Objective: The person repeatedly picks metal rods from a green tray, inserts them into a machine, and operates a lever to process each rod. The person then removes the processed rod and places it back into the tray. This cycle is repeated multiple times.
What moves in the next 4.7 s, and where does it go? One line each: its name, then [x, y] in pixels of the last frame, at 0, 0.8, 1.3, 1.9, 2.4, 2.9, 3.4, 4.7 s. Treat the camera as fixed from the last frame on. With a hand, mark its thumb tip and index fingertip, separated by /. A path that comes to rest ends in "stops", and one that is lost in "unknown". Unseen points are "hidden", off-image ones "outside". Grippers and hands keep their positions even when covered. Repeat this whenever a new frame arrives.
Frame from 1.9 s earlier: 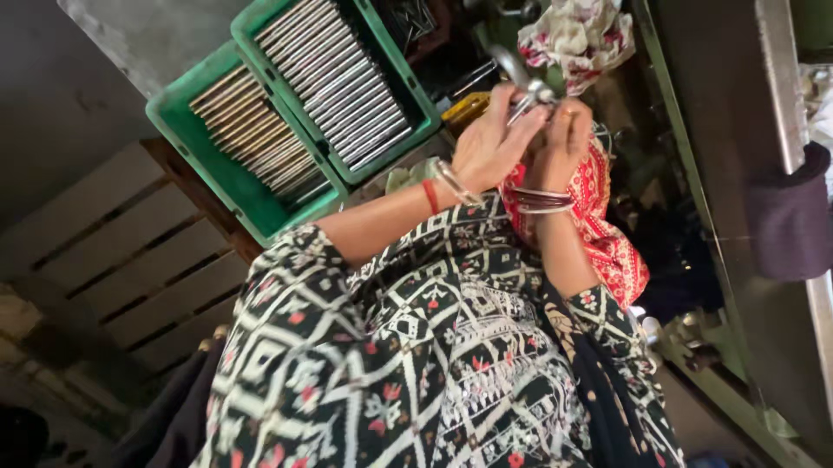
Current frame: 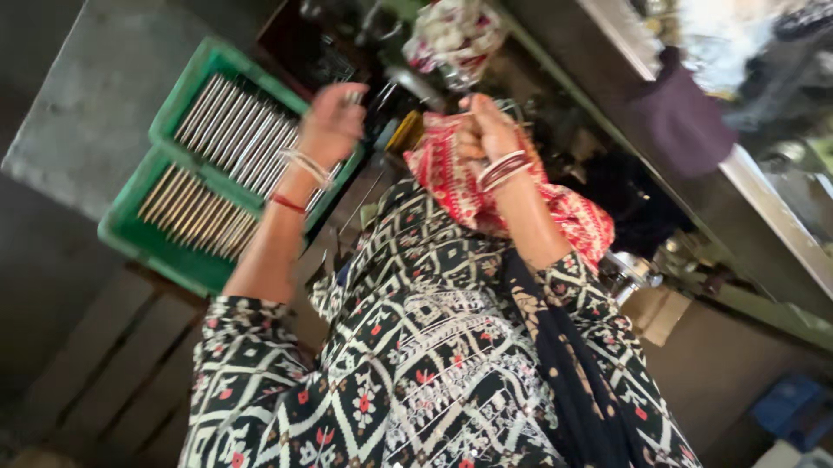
steel rod: [349, 101] [409, 96] [397, 121] [385, 76] [765, 35] outside outside outside
metal clamp collar: [465, 88] [427, 105] [435, 176] [385, 76] [766, 40] outside outside outside
left hand: [356, 108]/[359, 85] [466, 142]/[465, 116] [509, 181]/[482, 180] [443, 63]/[402, 84] outside outside outside outside
right hand: [479, 97]/[469, 106] [472, 124]/[468, 151] [464, 163]/[473, 206] [632, 230]/[621, 223] outside outside outside outside

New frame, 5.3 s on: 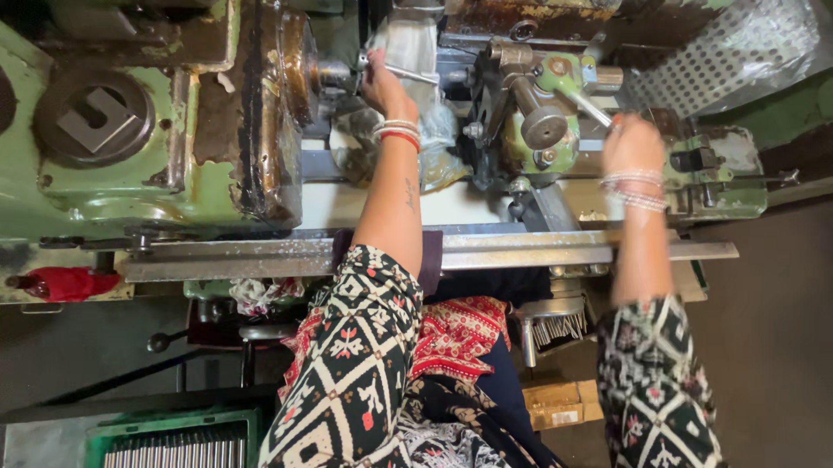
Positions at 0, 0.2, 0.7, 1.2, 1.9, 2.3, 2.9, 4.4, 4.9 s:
machine lever with black knob: [583, 101] [584, 94] [591, 91] [582, 99] [595, 123] stops
steel rod: [401, 73] [401, 84] [399, 80] [403, 75] [401, 90] stops
steel rod: [404, 81] [399, 93] [407, 99] [407, 95] [441, 103] [213, 244] outside hidden hidden
metal clamp collar: [363, 62] [367, 71] [364, 74] [364, 73] [362, 89] stops
metal clamp collar: [357, 82] [362, 91] [366, 93] hidden hidden [178, 220] [185, 429] [240, 368] [246, 371]
left hand: [375, 38]/[383, 42] [372, 50]/[381, 66] [366, 53]/[378, 55] [360, 49]/[376, 48] [455, 99]/[444, 91] [201, 246]/[174, 233] [167, 464]/[137, 465] outside outside
right hand: [619, 120]/[623, 124] [622, 123]/[623, 117] [633, 106]/[625, 107] [616, 134]/[620, 122] [602, 259]/[596, 252] [565, 308]/[558, 294] [191, 427]/[193, 438] [240, 388]/[244, 391] [244, 389]/[249, 392]

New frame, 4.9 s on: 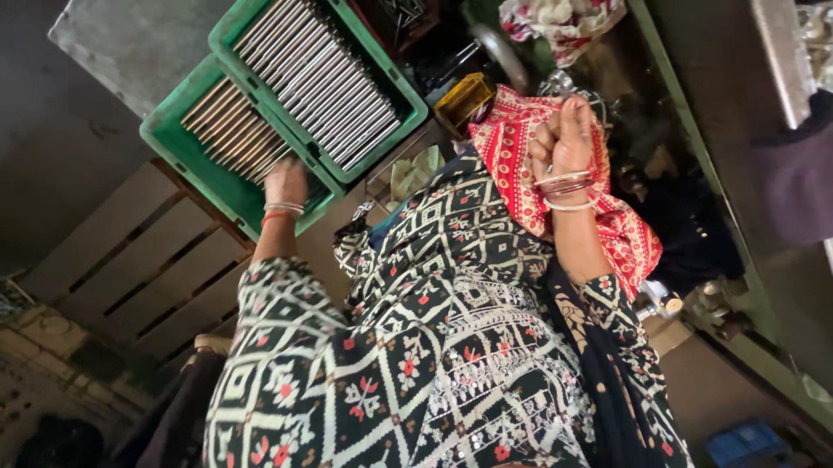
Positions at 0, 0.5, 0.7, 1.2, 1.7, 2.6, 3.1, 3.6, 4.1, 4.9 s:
steel rod: [277, 165] [464, 55] [578, 112] [642, 146] [648, 201] [726, 150] outside outside outside outside
metal clamp collar: [562, 83] [563, 87] [575, 85] [615, 134] [590, 234] [691, 132] [786, 206] outside outside outside
left hand: [298, 164]/[297, 158] [459, 59]/[467, 34] [562, 120]/[582, 73] [618, 142]/[629, 118] [619, 237]/[615, 224] [715, 107]/[667, 116] [798, 180]/[756, 179] outside outside outside
right hand: [575, 102]/[567, 108] [575, 104]/[562, 112] [576, 110]/[558, 127] [624, 131]/[596, 145] [567, 209]/[562, 232] [828, 360]/[812, 351] outside outside outside outside

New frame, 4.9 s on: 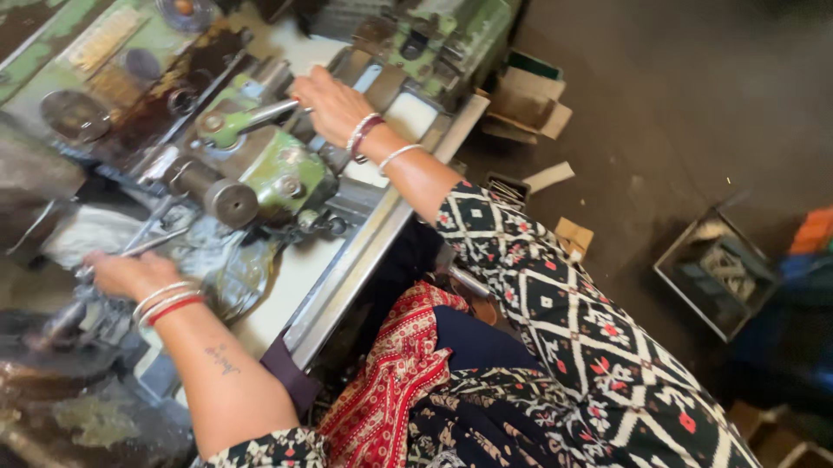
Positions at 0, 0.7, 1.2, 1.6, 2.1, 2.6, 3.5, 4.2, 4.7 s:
machine lever with black knob: [260, 117] [271, 97] [273, 98] [273, 105] [275, 90] [268, 103] [297, 108] stops
steel rod: [146, 229] [146, 229] [146, 229] [140, 240] [161, 248] [160, 250] [96, 386] outside outside
steel rod: [146, 247] [129, 251] [125, 252] [110, 255] [119, 261] [123, 251] [99, 313] hidden hidden
metal clamp collar: [104, 273] [104, 273] [104, 273] [105, 284] [128, 278] [121, 302] [101, 370] outside outside
metal clamp collar: [88, 272] [98, 254] [97, 257] [84, 272] [96, 279] [97, 282] [60, 356] hidden hidden
left hand: [74, 245]/[105, 245] [78, 245]/[107, 238] [84, 246]/[99, 238] [60, 257]/[81, 245] [67, 270]/[96, 255] [61, 272]/[81, 251] [120, 393]/[65, 415] outside outside
right hand: [305, 100]/[300, 95] [330, 88]/[315, 81] [327, 89]/[313, 82] [317, 93]/[320, 92] [311, 73]/[311, 70] [322, 98]/[308, 90] [474, 185]/[464, 178] outside outside

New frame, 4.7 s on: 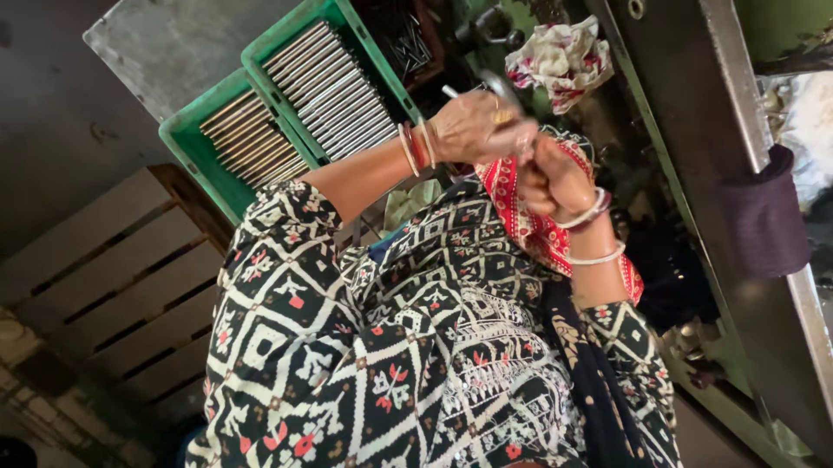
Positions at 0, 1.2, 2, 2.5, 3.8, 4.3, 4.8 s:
steel rod: hidden hidden [261, 122] [557, 153] [603, 203] [565, 134] [653, 183]
metal clamp collar: [526, 138] [560, 123] [559, 125] [562, 136] [579, 221] [543, 120] [623, 165]
left hand: [520, 146]/[536, 127] [289, 136]/[289, 128] [256, 88]/[245, 71] [562, 156]/[579, 124] [632, 249]/[614, 234] [605, 127]/[569, 133] [690, 176]/[652, 179]
right hand: [538, 143]/[532, 153] [571, 142]/[567, 146] [572, 140]/[566, 146] [571, 156]/[553, 167] [621, 229]/[593, 244] [727, 353]/[716, 349] [757, 393]/[743, 384]

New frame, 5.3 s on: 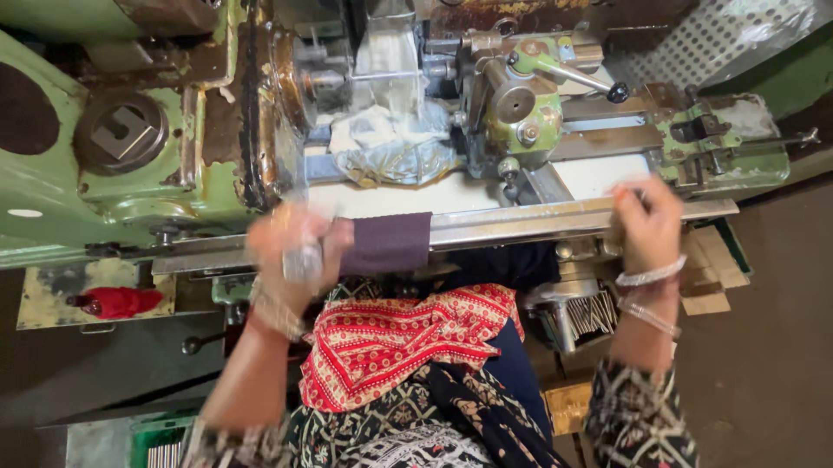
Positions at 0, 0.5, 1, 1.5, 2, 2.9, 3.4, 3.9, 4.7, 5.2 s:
machine lever with black knob: [575, 77] [554, 61] [558, 66] [558, 66] [555, 65] [549, 71] [562, 62] [551, 72] [573, 73] [573, 73]
steel rod: [387, 75] [387, 75] [387, 75] [387, 75] [387, 75] [385, 74] [386, 88] [388, 86] [410, 87] [112, 334]
steel rod: [302, 260] [385, 69] [394, 80] [394, 78] [391, 77] [382, 67] [379, 75] [383, 70] [386, 74] hidden
metal clamp collar: [302, 264] [376, 62] [366, 64] [359, 62] [359, 62] [345, 60] [348, 74] [345, 71] [351, 78] hidden
metal clamp collar: [350, 78] [350, 78] [350, 78] [350, 78] [350, 78] [348, 79] [355, 95] hidden hidden [108, 333]
left hand: [350, 216]/[327, 234] [383, 44]/[393, 55] [370, 50]/[377, 65] [364, 49]/[370, 66] [361, 48]/[369, 63] [349, 41]/[361, 46] [349, 55]/[361, 57] [345, 52]/[357, 54] [427, 82]/[413, 78] [136, 315]/[127, 318]
right hand: [618, 191]/[616, 195] [606, 72]/[602, 58] [600, 89]/[599, 76] [599, 88]/[598, 74] [600, 86]/[599, 72] [592, 93]/[593, 87] [604, 73]/[600, 68] [587, 99]/[590, 86] [597, 237]/[615, 211] [488, 292]/[483, 288]

